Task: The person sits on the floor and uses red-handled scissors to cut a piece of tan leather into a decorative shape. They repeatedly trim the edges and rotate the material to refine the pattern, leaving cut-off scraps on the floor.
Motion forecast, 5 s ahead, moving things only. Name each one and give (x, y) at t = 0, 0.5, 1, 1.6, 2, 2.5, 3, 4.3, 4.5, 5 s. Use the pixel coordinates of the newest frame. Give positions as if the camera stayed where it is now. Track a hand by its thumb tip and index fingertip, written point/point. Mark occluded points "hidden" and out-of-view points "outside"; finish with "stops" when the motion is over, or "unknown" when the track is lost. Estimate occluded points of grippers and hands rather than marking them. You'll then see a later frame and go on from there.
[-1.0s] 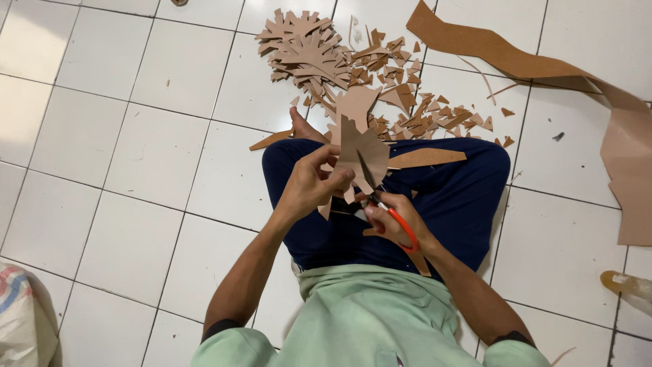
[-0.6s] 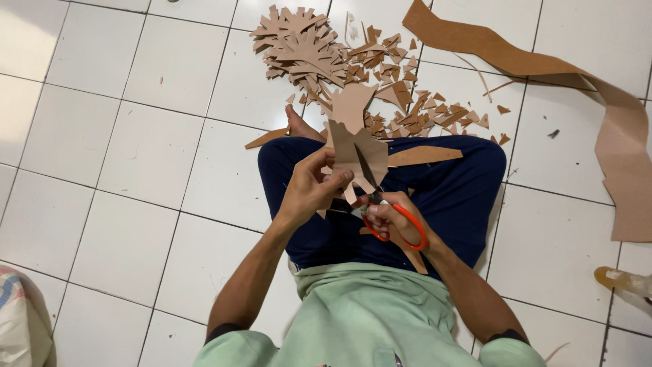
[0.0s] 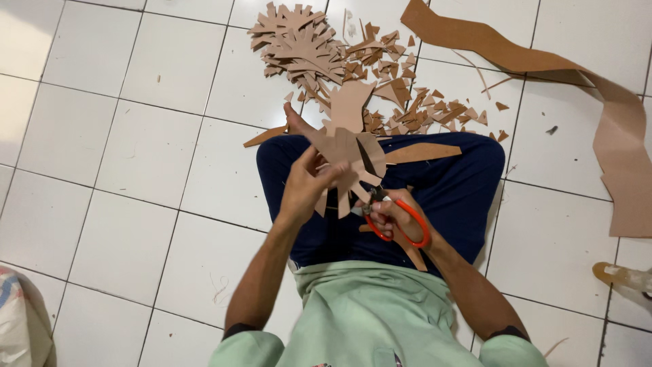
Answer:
red-handled scissors: (379, 196) (380, 192) (380, 189) (409, 167) (402, 161) (374, 185) (375, 184) (379, 190) stops
tan leather piece with notched edges: (349, 161) (354, 168) (360, 164) (363, 174) (360, 142) (351, 123) (353, 123) (365, 152) (362, 152) (359, 159)
left hand: (349, 171)/(345, 156) (348, 172)/(337, 173) (357, 175)/(352, 169) (355, 175)/(343, 164) (365, 162)/(357, 142) (349, 149)/(341, 125) (353, 151)/(345, 126) (355, 147)/(357, 131) (353, 146)/(353, 137) (352, 153)/(344, 147)
right hand: (377, 203)/(361, 207) (381, 198)/(370, 209) (373, 195)/(367, 201) (391, 173)/(382, 170) (377, 163)/(387, 151) (368, 190)/(361, 187) (368, 190)/(366, 196) (379, 199)/(362, 200) (378, 197)/(368, 202) (380, 191)/(385, 209)

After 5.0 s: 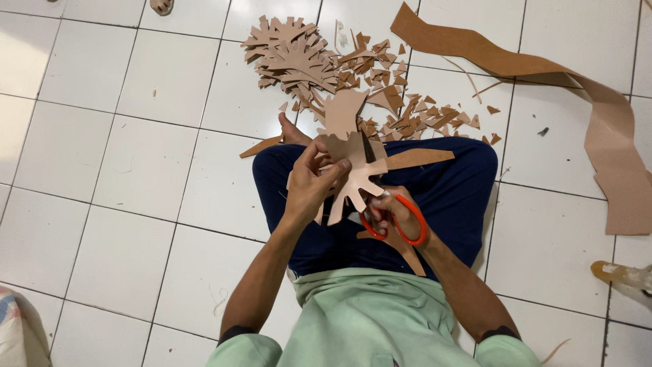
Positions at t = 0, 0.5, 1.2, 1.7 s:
tan leather piece with notched edges: (354, 168) (365, 169) (327, 166) (331, 171)
left hand: (346, 163)/(338, 157) (356, 171)/(349, 162) (331, 159)/(331, 152) (336, 170)/(337, 158)
right hand: (376, 199)/(381, 217) (380, 187)/(366, 200) (374, 199)/(368, 198) (374, 202)/(376, 212)

